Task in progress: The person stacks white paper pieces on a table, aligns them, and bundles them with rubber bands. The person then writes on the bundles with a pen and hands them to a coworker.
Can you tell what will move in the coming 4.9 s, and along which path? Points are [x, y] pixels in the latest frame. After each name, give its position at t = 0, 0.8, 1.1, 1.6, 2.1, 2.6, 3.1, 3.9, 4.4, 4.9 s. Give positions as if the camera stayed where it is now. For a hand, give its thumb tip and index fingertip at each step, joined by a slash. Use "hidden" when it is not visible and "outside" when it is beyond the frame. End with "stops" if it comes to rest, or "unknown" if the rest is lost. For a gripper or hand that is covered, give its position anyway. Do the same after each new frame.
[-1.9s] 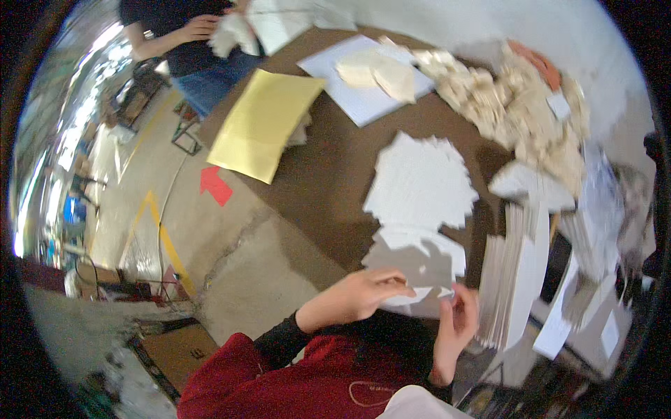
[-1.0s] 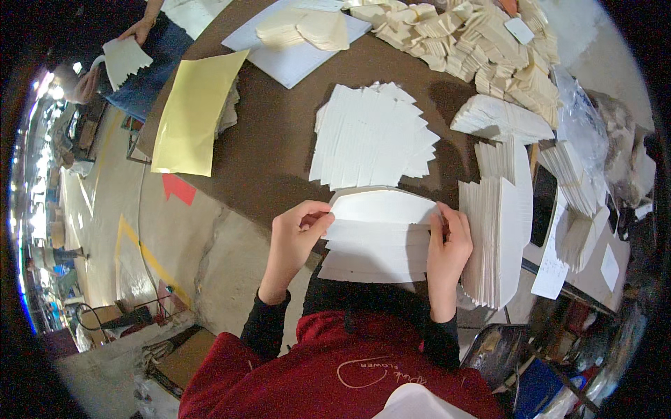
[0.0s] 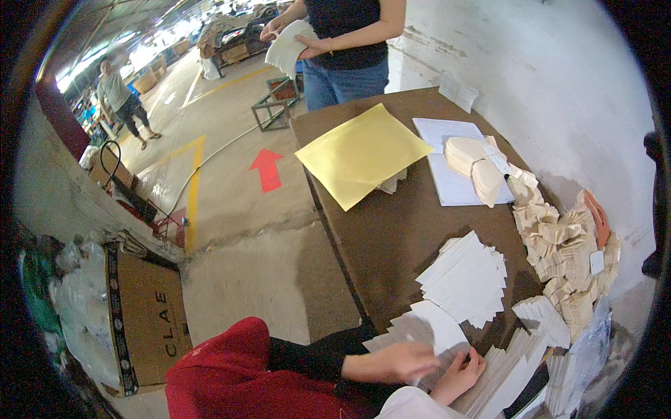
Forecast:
bunch of white paper pieces: [425, 330] [421, 333] [423, 328] [422, 325] [422, 330] [419, 346] [415, 343] [430, 358] [421, 347] [428, 361]
left hand: [424, 373]/[430, 364] [425, 386]/[446, 368] [454, 377]/[451, 363] [468, 357]/[442, 361] [446, 362]/[438, 356] [396, 320]/[388, 322] [396, 338]/[413, 285] [432, 360]/[468, 335] [427, 334]/[443, 288] [417, 370]/[452, 338]
right hand: [463, 355]/[472, 350] [453, 364]/[456, 365] [478, 364]/[465, 361] [469, 380]/[464, 362] [452, 371]/[448, 365] [466, 359]/[457, 357] [454, 359]/[455, 355] [448, 361]/[449, 354] [422, 365]/[449, 362] [433, 375]/[446, 366]

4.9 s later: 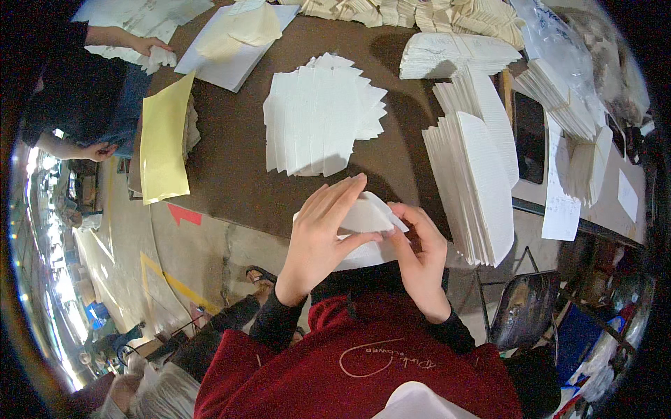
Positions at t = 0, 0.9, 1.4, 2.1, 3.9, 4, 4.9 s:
bunch of white paper pieces: [367, 222] [370, 227] [370, 229] [354, 231] [359, 253] [359, 252] [391, 243]
left hand: [371, 237]/[360, 179] [378, 239]/[356, 183] [377, 240]/[362, 192] [366, 239]/[328, 217] [352, 230]/[351, 202] [353, 232]/[352, 204] [377, 211]/[385, 186]
right hand: [390, 227]/[391, 207] [400, 230]/[400, 207] [397, 230]/[397, 207] [372, 208]/[362, 221] [380, 208]/[370, 209] [380, 209]/[370, 210] [402, 202]/[398, 198]

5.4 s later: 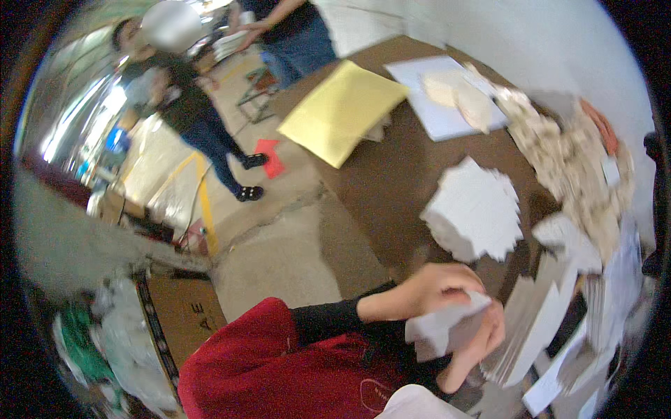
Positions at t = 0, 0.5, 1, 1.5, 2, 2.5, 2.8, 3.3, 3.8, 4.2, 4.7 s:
bunch of white paper pieces: [446, 327] [459, 305] [439, 313] [436, 309] [455, 300] [449, 287] [464, 288] [442, 281] [413, 274] [418, 272] [542, 337]
left hand: [465, 300]/[478, 285] [374, 336]/[379, 331] [456, 294]/[472, 274] [455, 288]/[463, 271] [441, 327]/[446, 320] [446, 273]/[449, 271] [470, 289]/[482, 258] [433, 280]/[451, 264] [404, 273]/[425, 244] [406, 270]/[419, 257] [438, 255]/[449, 246]
right hand: [489, 309]/[480, 301] [495, 273]/[482, 273] [500, 295]/[468, 282] [486, 294]/[473, 280] [487, 283]/[475, 280] [482, 291]/[483, 281] [465, 298]/[482, 281] [465, 303]/[511, 293] [428, 296]/[448, 276] [440, 293]/[451, 278] [534, 372]/[552, 358]

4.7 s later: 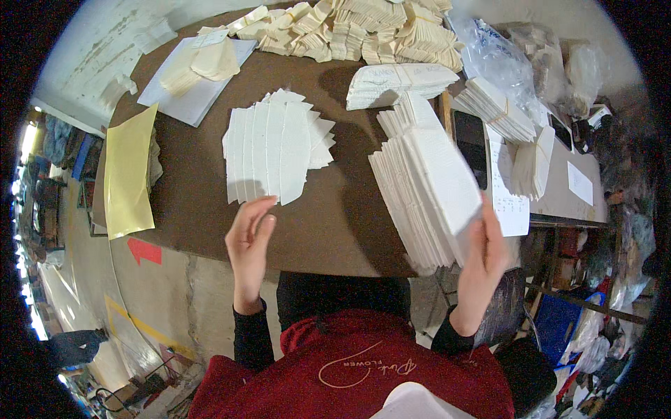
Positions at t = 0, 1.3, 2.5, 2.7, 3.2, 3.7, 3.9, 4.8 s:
bunch of white paper pieces: [266, 152] [275, 171] [281, 167] [282, 166] [280, 165] [289, 152] [325, 196] [293, 272]
left hand: [271, 217]/[272, 201] [265, 219]/[238, 198] [279, 220]/[250, 195] [278, 221]/[251, 194] [279, 222]/[253, 193] [278, 221]/[258, 197] [285, 233]/[271, 214] [295, 269]/[302, 264]
right hand: [473, 225]/[481, 196] [333, 203]/[321, 192] [307, 219]/[299, 192] [308, 212]/[297, 186] [363, 88]/[364, 82] [449, 66]/[448, 68] [527, 89]/[524, 76] [609, 245]/[618, 250]

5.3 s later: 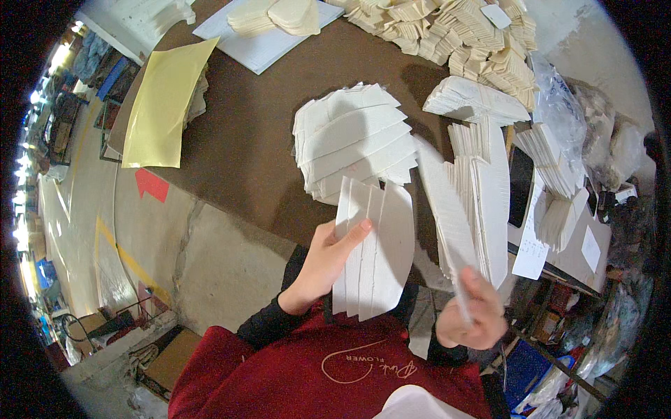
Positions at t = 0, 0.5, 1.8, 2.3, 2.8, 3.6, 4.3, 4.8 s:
bunch of white paper pieces: [373, 247] [380, 237] [377, 240] [392, 262] [350, 230] [372, 245] [417, 251] [418, 276]
left hand: [365, 222]/[376, 229] [378, 215]/[380, 212] [366, 211]/[367, 230] [389, 240]/[383, 260] [326, 188]/[359, 206] [343, 197]/[380, 222] [409, 275]/[412, 248] [391, 267]/[411, 220]
right hand: [469, 330]/[470, 296] [379, 317]/[386, 299] [459, 329]/[460, 318] [416, 235]/[423, 215] [451, 390]/[461, 379] [435, 349]/[436, 340] [403, 261]/[438, 220] [408, 290]/[457, 247]

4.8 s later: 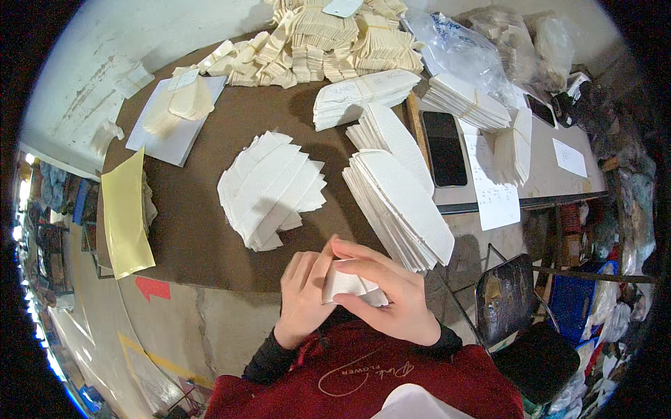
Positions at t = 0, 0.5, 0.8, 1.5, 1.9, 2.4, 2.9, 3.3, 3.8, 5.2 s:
bunch of white paper pieces: [409, 201] [409, 201] [409, 201] [409, 201] [409, 201] hidden hidden hidden [399, 118] hidden
bunch of white paper pieces: [351, 283] [322, 276] [335, 276] [340, 276] [334, 279] [403, 194] [409, 193] [408, 193] [405, 192] [417, 200]
left hand: [341, 281]/[330, 236] [312, 285]/[320, 275] [312, 276]/[320, 255] [316, 275]/[328, 255] [294, 261]/[277, 235] [390, 240]/[387, 199] [265, 211]/[248, 191] [289, 221]/[284, 203] [395, 258]/[378, 211] [266, 220]/[238, 203]
right hand: [341, 299]/[359, 246] [365, 300]/[357, 283] [358, 300]/[362, 266] [369, 283]/[358, 264] [398, 303]/[386, 275] [446, 228]/[444, 193] [461, 235]/[469, 203] [436, 239]/[451, 206] [435, 263]/[432, 225] [459, 238]/[469, 203]

